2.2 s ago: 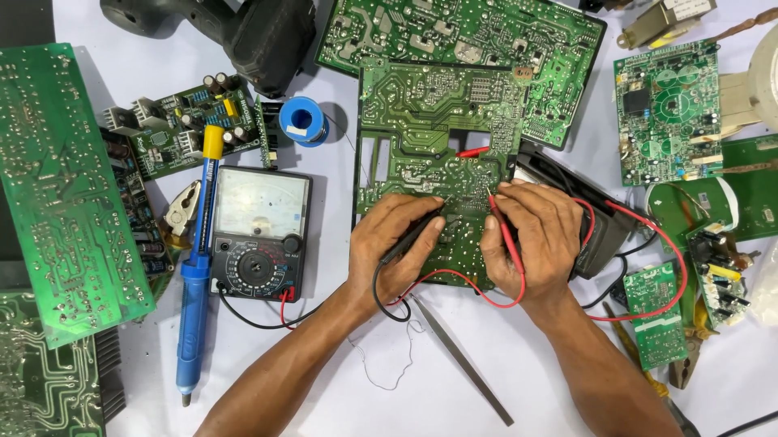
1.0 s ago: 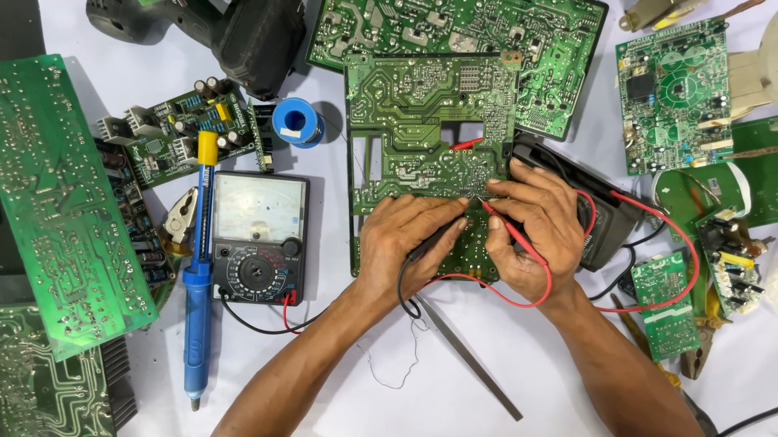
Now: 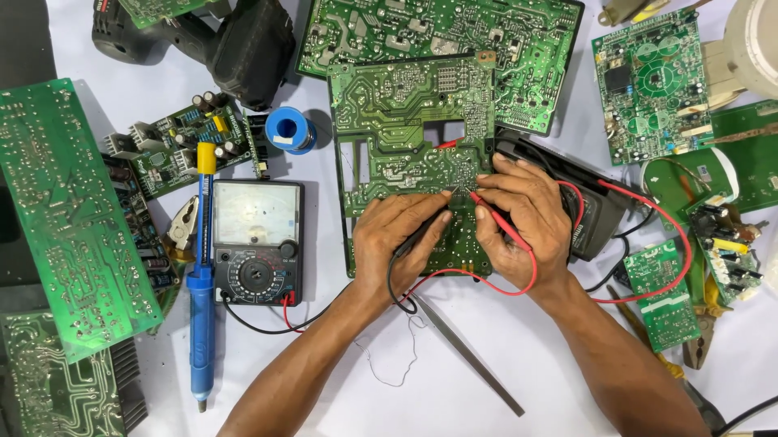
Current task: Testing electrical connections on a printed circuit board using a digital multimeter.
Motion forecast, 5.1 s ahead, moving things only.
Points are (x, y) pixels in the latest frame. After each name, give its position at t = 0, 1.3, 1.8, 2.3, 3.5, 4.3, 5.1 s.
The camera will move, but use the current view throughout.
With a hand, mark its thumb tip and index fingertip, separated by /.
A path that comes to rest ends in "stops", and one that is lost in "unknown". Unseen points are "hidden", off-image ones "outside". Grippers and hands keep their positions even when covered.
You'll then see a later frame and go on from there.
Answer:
right hand: (476, 203)/(477, 197) (479, 202)/(479, 196) (477, 202)/(478, 196) (480, 196)/(479, 191) (474, 200)/(477, 188) (485, 196)/(485, 183) (479, 196)/(477, 184)

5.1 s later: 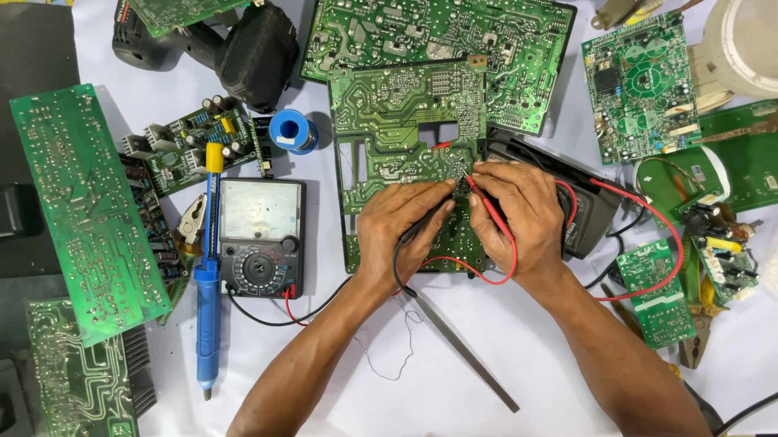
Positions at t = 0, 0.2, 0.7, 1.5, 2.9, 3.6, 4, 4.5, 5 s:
red multimeter probe: (491, 210) (494, 211) (487, 213) (496, 204) (505, 204) stops

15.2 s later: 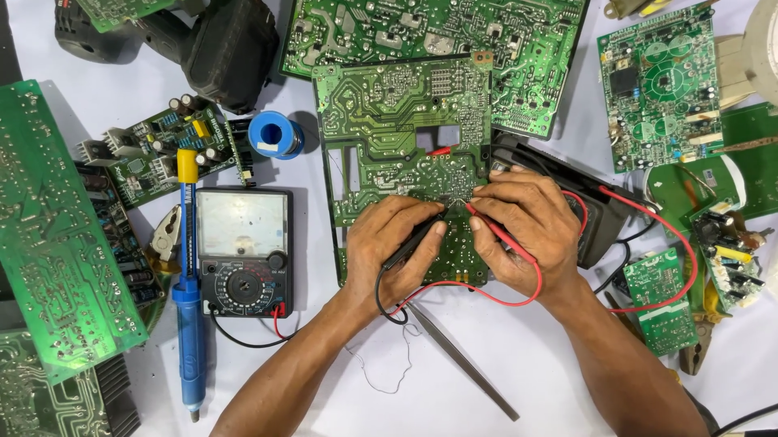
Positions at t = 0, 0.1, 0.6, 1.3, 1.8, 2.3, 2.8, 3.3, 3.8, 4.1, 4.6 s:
red multimeter probe: (501, 234) (497, 235) (494, 238) (493, 240) (493, 239) (486, 240) stops
left hand: (441, 224)/(443, 208) (441, 225)/(440, 209) (439, 225)/(441, 212) (441, 225)/(441, 210) (438, 224)/(440, 208) (424, 219)/(426, 205) (430, 220)/(431, 209) stops

